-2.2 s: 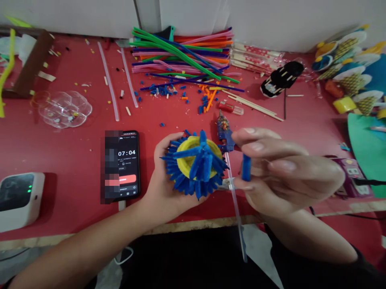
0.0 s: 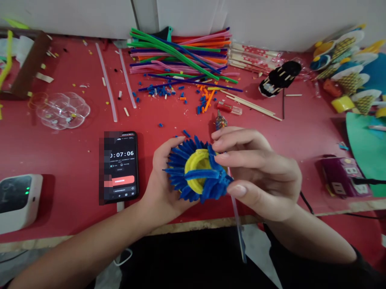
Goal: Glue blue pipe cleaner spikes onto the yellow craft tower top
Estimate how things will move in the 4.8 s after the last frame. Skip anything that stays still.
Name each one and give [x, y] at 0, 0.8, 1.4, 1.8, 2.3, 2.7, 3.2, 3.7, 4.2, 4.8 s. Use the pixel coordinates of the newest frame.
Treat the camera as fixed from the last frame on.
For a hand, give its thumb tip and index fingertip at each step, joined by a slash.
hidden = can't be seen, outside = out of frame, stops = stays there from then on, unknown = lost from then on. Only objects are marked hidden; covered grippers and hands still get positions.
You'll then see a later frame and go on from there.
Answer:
short blue pipe cleaner piece: [222, 186] [220, 192] [218, 182] [215, 178] [210, 178] [211, 180] [210, 183] [214, 186] [211, 174] [213, 178]
left hand: [215, 203]/[189, 142] [212, 200]/[197, 146] [213, 199]/[193, 143] [212, 199]/[192, 145] [215, 204]/[193, 146] [213, 207]/[194, 146] [212, 198]/[197, 146] [217, 210]/[200, 148] [213, 207]/[195, 145] [211, 205]/[197, 146]
right hand: [225, 192]/[212, 169] [220, 192]/[214, 185] [211, 195]/[207, 163] [213, 193]/[217, 176] [213, 183]/[213, 176] [215, 183]/[214, 177] [217, 186]/[208, 173] [220, 193]/[209, 179] [220, 178]/[213, 187] [220, 180]/[225, 193]

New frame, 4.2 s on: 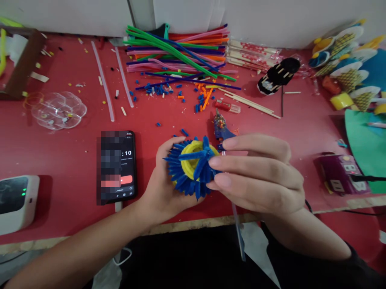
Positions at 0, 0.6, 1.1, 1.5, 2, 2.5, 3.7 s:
blue and yellow craft tower: [193, 165] [195, 168] [195, 169] [194, 169] [194, 169] [193, 168] [181, 156]
left hand: [211, 206]/[192, 144] [209, 204]/[193, 145] [210, 207]/[195, 147] [211, 199]/[198, 146] [212, 199]/[196, 145] [210, 204]/[193, 146] [208, 178]/[169, 136]
right hand: [217, 177]/[209, 186] [217, 179]/[221, 192] [218, 177]/[219, 193] unknown

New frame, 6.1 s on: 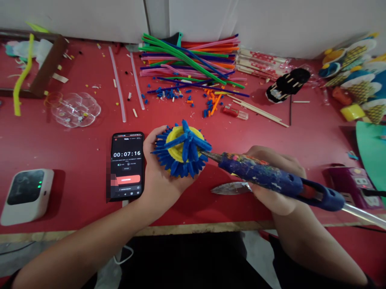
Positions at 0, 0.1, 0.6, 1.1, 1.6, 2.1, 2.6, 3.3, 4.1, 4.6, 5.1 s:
blue and yellow craft tower: [182, 150] [181, 149] [167, 145] [198, 161] [206, 169] [204, 169] [205, 170] [206, 171] [210, 176] stops
blue hot glue gun: [274, 179] [273, 178] [266, 171] [231, 144] stops
left hand: [201, 166]/[168, 133] [203, 167]/[170, 134] [197, 159]/[155, 133] [219, 195]/[196, 142] [219, 203]/[204, 149] [217, 202]/[203, 149] [218, 202]/[205, 149] [220, 203]/[208, 150] [221, 212]/[217, 151] [218, 205]/[210, 149] [219, 209]/[210, 150]
right hand: [245, 176]/[249, 182] [247, 178]/[249, 181] [244, 172]/[244, 161] [247, 153]/[239, 136] [230, 181]/[227, 177] [230, 181]/[230, 170] [225, 176]/[225, 181] [224, 183]/[225, 173] [237, 188]/[230, 183] [236, 188]/[233, 186] [225, 189]/[232, 184]

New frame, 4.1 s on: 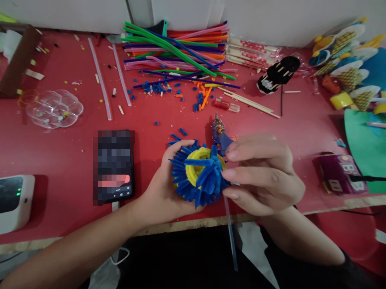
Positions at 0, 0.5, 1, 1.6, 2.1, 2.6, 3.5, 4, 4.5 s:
blue and yellow craft tower: [198, 173] [198, 172] [197, 171] [196, 170] [197, 172] [198, 173] [198, 173] [197, 154] [204, 153]
left hand: [212, 208]/[204, 147] [209, 202]/[197, 145] [210, 206]/[197, 146] [210, 203]/[197, 145] [209, 203]/[198, 145] [211, 208]/[196, 145] [213, 213]/[198, 146] [207, 197]/[186, 149] unknown
right hand: [224, 184]/[217, 179] [223, 185]/[220, 182] [213, 186]/[219, 181] [214, 185]/[218, 181] [211, 187]/[218, 185] [221, 190]/[220, 192] [233, 200]/[227, 189] [203, 181]/[205, 154] [217, 163]/[213, 148]

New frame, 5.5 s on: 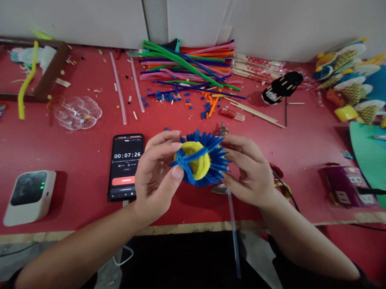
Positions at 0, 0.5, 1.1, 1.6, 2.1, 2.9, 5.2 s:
blue and yellow craft tower: [201, 160] [205, 155] [130, 125] [174, 139] [197, 146] [188, 144] [196, 151]
blue hot glue gun: [224, 131] [224, 131] [224, 131] [257, 128] hidden [264, 190] [269, 186]
left hand: [179, 172]/[177, 148] [217, 194]/[197, 149] [136, 135]/[153, 126] [197, 162]/[173, 140] [202, 172]/[190, 144] [198, 173]/[177, 130] [203, 174]/[191, 136]
right hand: [216, 172]/[213, 157] [213, 174]/[213, 162] [242, 152]/[239, 149] [257, 142]/[262, 133] [246, 174]/[246, 170] [242, 184]/[243, 187] [248, 180]/[247, 181]

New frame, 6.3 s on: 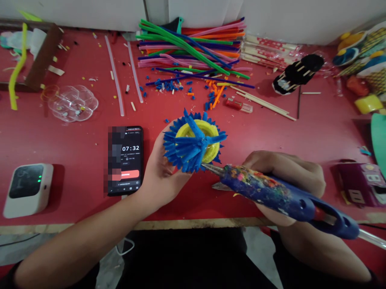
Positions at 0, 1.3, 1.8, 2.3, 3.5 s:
blue and yellow craft tower: [193, 142] [192, 142] [189, 139] [161, 126] [169, 132]
blue hot glue gun: [280, 197] [291, 185] [289, 181] hidden [230, 141]
left hand: [207, 171]/[190, 134] [206, 166]/[185, 127] [202, 165]/[178, 124] [186, 151]/[159, 126] [191, 156]/[169, 135]
right hand: [249, 181]/[248, 186] [255, 175]/[263, 182] [250, 169]/[263, 180] unknown

